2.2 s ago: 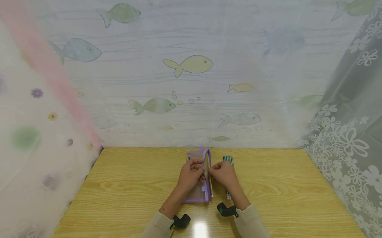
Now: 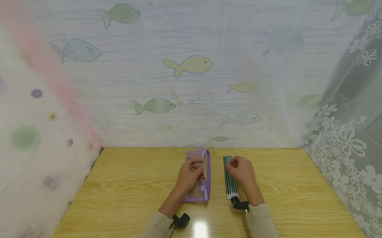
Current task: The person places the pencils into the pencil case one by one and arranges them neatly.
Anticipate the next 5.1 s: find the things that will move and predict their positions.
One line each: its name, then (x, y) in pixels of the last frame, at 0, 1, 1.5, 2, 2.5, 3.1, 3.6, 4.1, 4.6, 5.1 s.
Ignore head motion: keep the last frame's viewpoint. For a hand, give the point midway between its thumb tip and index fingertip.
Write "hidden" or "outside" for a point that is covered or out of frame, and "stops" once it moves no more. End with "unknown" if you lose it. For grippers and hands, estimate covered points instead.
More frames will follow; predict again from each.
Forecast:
teal striped pencil: hidden (235, 177) (235, 177) (237, 178) (237, 178) (233, 175) (227, 174) (221, 177) (217, 177) (214, 177)
right hand: (228, 166) (233, 169) (234, 172) (235, 174) (235, 175) (231, 172) (224, 171) (217, 173) (213, 172) (211, 172)

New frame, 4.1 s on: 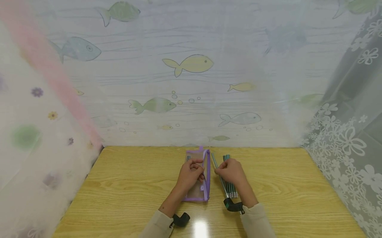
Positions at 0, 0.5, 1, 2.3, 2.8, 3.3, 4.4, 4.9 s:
teal striped pencil: (220, 176) (217, 176) (213, 176) (209, 175) (207, 175) (206, 175) hidden hidden
right hand: (217, 172) (213, 171) (211, 171) (208, 169) (206, 169) (207, 168) (225, 165) (232, 168)

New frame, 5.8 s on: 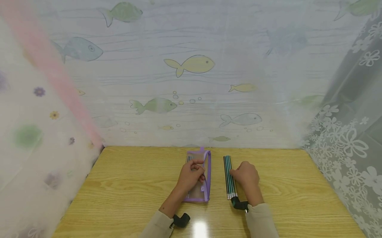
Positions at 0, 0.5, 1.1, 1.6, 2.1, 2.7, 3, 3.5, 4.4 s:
yellow pencil: (234, 177) (233, 177) (235, 176) (236, 174) (227, 171) (220, 172) (218, 172) (215, 175) (211, 175)
right hand: (233, 175) (232, 173) (232, 173) (233, 171) (225, 170) (219, 170) (216, 170) (212, 173) (209, 172)

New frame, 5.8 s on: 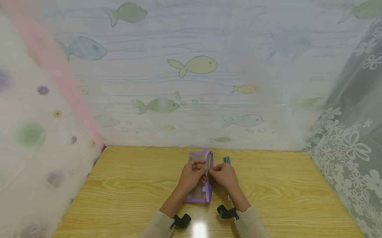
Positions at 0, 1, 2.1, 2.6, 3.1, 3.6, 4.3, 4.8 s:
right hand: (208, 173) (214, 171) (227, 169) (230, 170) (232, 172) (232, 175) stops

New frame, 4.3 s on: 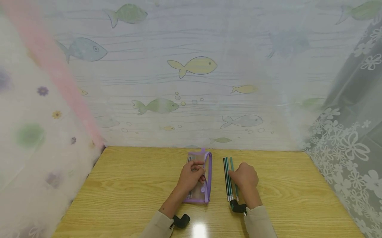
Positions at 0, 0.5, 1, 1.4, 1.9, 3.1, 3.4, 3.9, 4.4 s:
teal striped pencil: (234, 178) (234, 177) (231, 177) (228, 177) (225, 177) (217, 180) (215, 179) (212, 177) (210, 176)
right hand: (232, 175) (233, 175) (229, 176) (226, 176) (221, 175) (213, 176) (212, 175) (211, 174) (210, 172)

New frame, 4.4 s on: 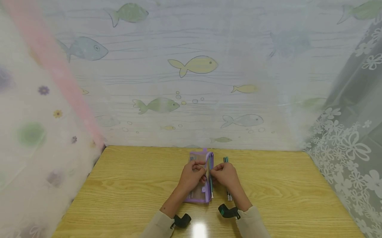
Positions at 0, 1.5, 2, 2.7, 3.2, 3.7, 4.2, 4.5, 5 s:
right hand: (210, 172) (207, 172) (211, 170) (218, 169) (226, 169) (229, 171) (230, 175) stops

